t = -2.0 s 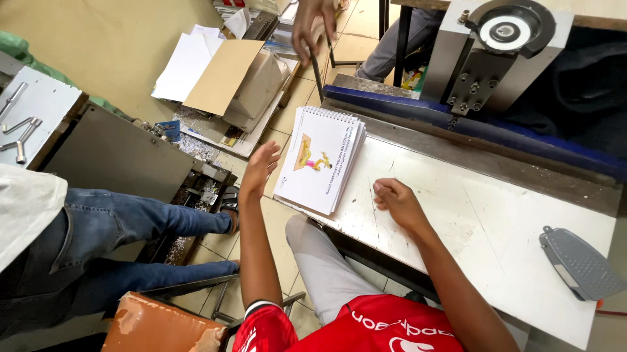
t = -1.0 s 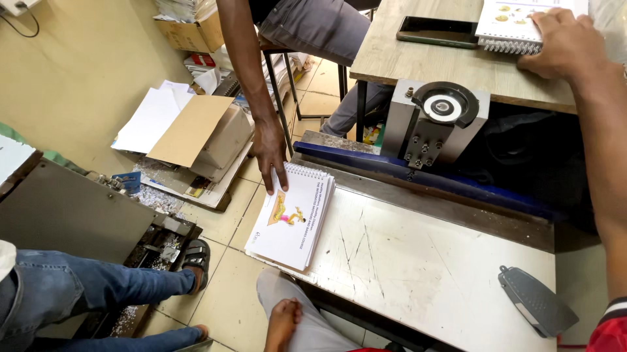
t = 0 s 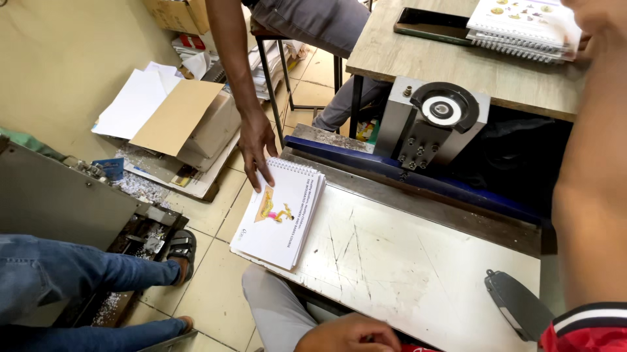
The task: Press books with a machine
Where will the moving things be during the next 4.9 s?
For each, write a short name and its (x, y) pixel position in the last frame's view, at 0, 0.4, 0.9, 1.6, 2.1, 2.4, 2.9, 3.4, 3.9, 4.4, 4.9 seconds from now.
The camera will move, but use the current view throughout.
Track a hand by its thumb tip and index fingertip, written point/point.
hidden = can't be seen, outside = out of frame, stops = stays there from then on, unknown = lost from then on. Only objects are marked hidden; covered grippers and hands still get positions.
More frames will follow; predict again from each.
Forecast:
stack of spiral booklets with orange bands: (521, 27) (521, 27) (543, 5) (522, 7) (510, 3) (510, 3) (501, 8) (591, 10) (394, 275) (361, 269) (362, 264)
left hand: (390, 351)/outside (516, 100)/(524, 85) (536, 14)/(533, 17) outside/(527, 29) (529, 11)/(537, 31) (527, 13)/(533, 30) (540, 23)/(538, 31) (602, 125)/(578, 92) outside/(394, 324) (376, 329)/(378, 326) (306, 312)/(295, 295)
right hand: outside/(604, 22) outside/(615, 26) outside/(604, 20) outside/(571, 14) (600, 8)/(585, 23) outside/(562, 24) outside/(546, 5) outside (422, 303)/(430, 267) (396, 289)/(412, 276) (341, 337)/(334, 320)

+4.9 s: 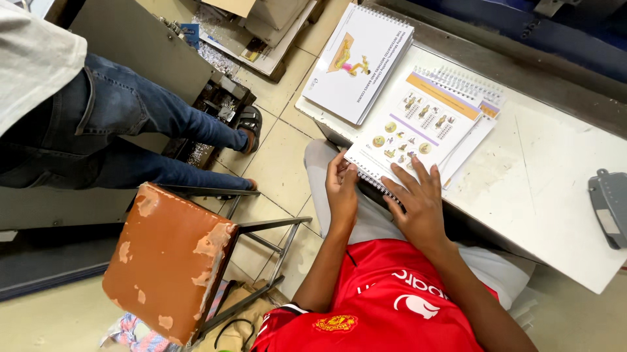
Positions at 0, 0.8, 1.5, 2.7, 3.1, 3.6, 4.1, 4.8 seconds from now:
spiral booklet with blue header page: hidden (529, 200) (558, 119) (555, 120) (554, 121) (558, 121) (578, 130) (579, 131)
gray foot pedal switch: (610, 207) (610, 207) (610, 207) outside outside outside outside (602, 258)
left hand: (354, 167)/(346, 151) (508, 124)/(511, 114) (528, 175)/(526, 144) (542, 181)/(550, 153) (541, 181)/(549, 153) (539, 184)/(552, 158) (557, 192)/(575, 169) (559, 192)/(576, 170)
right hand: (384, 196)/(381, 179) (608, 127)/(609, 117) (548, 101)/(570, 87) outside outside outside outside outside/(623, 272)

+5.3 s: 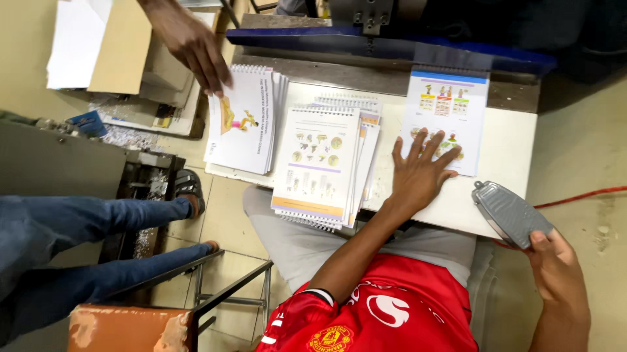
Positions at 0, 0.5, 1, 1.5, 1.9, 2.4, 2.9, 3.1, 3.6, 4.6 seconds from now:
stack of spiral booklets with yellow figure cover: (245, 120) (245, 120) (245, 120) (245, 120) (245, 120) (245, 120) (245, 120) (245, 125) (228, 161) hidden
stack of spiral booklets with orange bands: (324, 162) (324, 162) (324, 162) (324, 162) (324, 162) (324, 166) (320, 182) (315, 185) (315, 185) (318, 175)
spiral booklet with blue header page: (315, 163) (315, 163) (315, 163) (315, 163) (315, 163) (316, 169) (311, 185) (306, 188) (306, 188) (307, 177)
gray foot pedal switch: (512, 215) (510, 209) (508, 212) (509, 212) (494, 213) stops
left hand: (454, 173)/(458, 149) (454, 172)/(456, 148) (454, 173)/(457, 149) (454, 173)/(455, 148) (423, 208)/(421, 187) (303, 206)/(312, 196) (303, 212)/(308, 204) (255, 216)/(259, 209) (231, 188)/(233, 188) (276, 210)/(277, 201)
right hand: (537, 230)/(526, 219) (535, 226)/(526, 221) (536, 227)/(520, 215) (532, 228)/(521, 220) (506, 230)/(510, 207) (340, 115)/(360, 99) (269, 99)/(289, 79) (240, 93)/(270, 79) (201, 126)/(241, 111) unknown

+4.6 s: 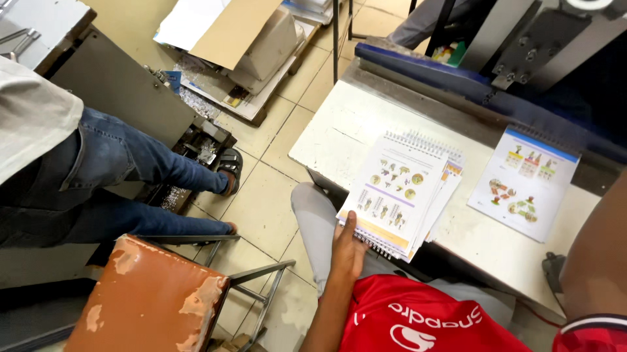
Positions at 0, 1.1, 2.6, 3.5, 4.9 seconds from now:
stack of spiral booklets with orange bands: (402, 196) (331, 156) stops
spiral booklet with blue header page: (523, 183) (507, 175) (451, 147) (454, 148) (448, 186)
spiral booklet with blue header page: (393, 194) (324, 154) stops
gray foot pedal switch: (555, 272) (555, 272) (573, 304) (560, 286) (558, 279)
left hand: (351, 213)/(348, 207) (291, 207)/(309, 203) (445, 198)/(420, 160) (446, 199)/(420, 160) (416, 228)/(413, 207)

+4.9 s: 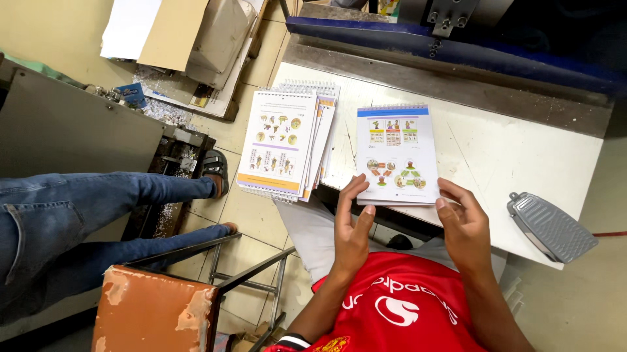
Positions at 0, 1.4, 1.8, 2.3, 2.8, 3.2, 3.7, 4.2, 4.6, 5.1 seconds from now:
spiral booklet with blue header page: (396, 154) (394, 185) (376, 173) (385, 181) stops
spiral booklet with blue header page: (277, 143) (277, 143) (278, 141) (280, 137) (281, 128) (387, 126) (410, 113) (406, 106) (406, 107) (402, 104)
left hand: (371, 206)/(369, 183) (345, 167)/(324, 145) (245, 181)/(237, 174) (252, 181)/(242, 168) (332, 158)/(285, 129) (365, 125)/(369, 115) (391, 158)/(390, 136) (388, 149)/(384, 123) (403, 150)/(405, 130) (402, 154)/(404, 134)
right hand: (440, 201)/(443, 182) (425, 172)/(425, 168) (369, 185)/(375, 164) (296, 94)/(310, 68) (319, 85)/(300, 85) (412, 68)/(409, 63) (407, 95)/(409, 90) (383, 82)/(402, 64) (385, 81)/(401, 58) (606, 252)/(581, 241)

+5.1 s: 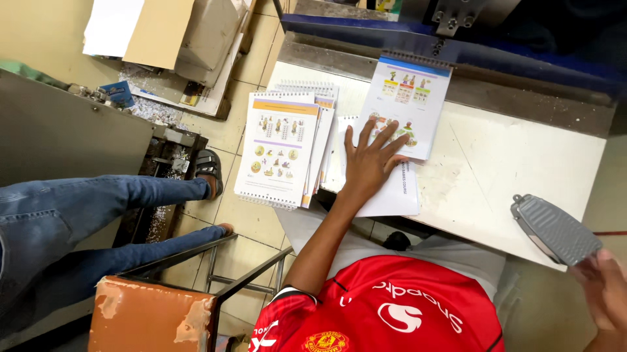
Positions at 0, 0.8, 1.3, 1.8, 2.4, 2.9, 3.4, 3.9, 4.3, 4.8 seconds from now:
spiral booklet with blue header page: (404, 106) (407, 106) (404, 104) (406, 106) (406, 107) (409, 105) (410, 105) (423, 136) (431, 127) (426, 124)
left hand: (405, 157)/(407, 137) (404, 156)/(400, 132) (407, 150)/(400, 128) (404, 152)/(398, 130) (406, 156)/(396, 127) (403, 151)/(400, 127) (404, 149)/(400, 127) (415, 180)/(409, 163) (416, 179)/(412, 161) (416, 186)/(412, 160)
right hand: (608, 252)/(583, 241) (589, 249)/(566, 231) (587, 245)/(565, 225) (593, 249)/(559, 223) (588, 246)/(559, 226) (574, 243)/(557, 227) (582, 232)/(583, 220) (463, 165)/(451, 147) (452, 175)/(451, 151) (435, 168)/(445, 146)

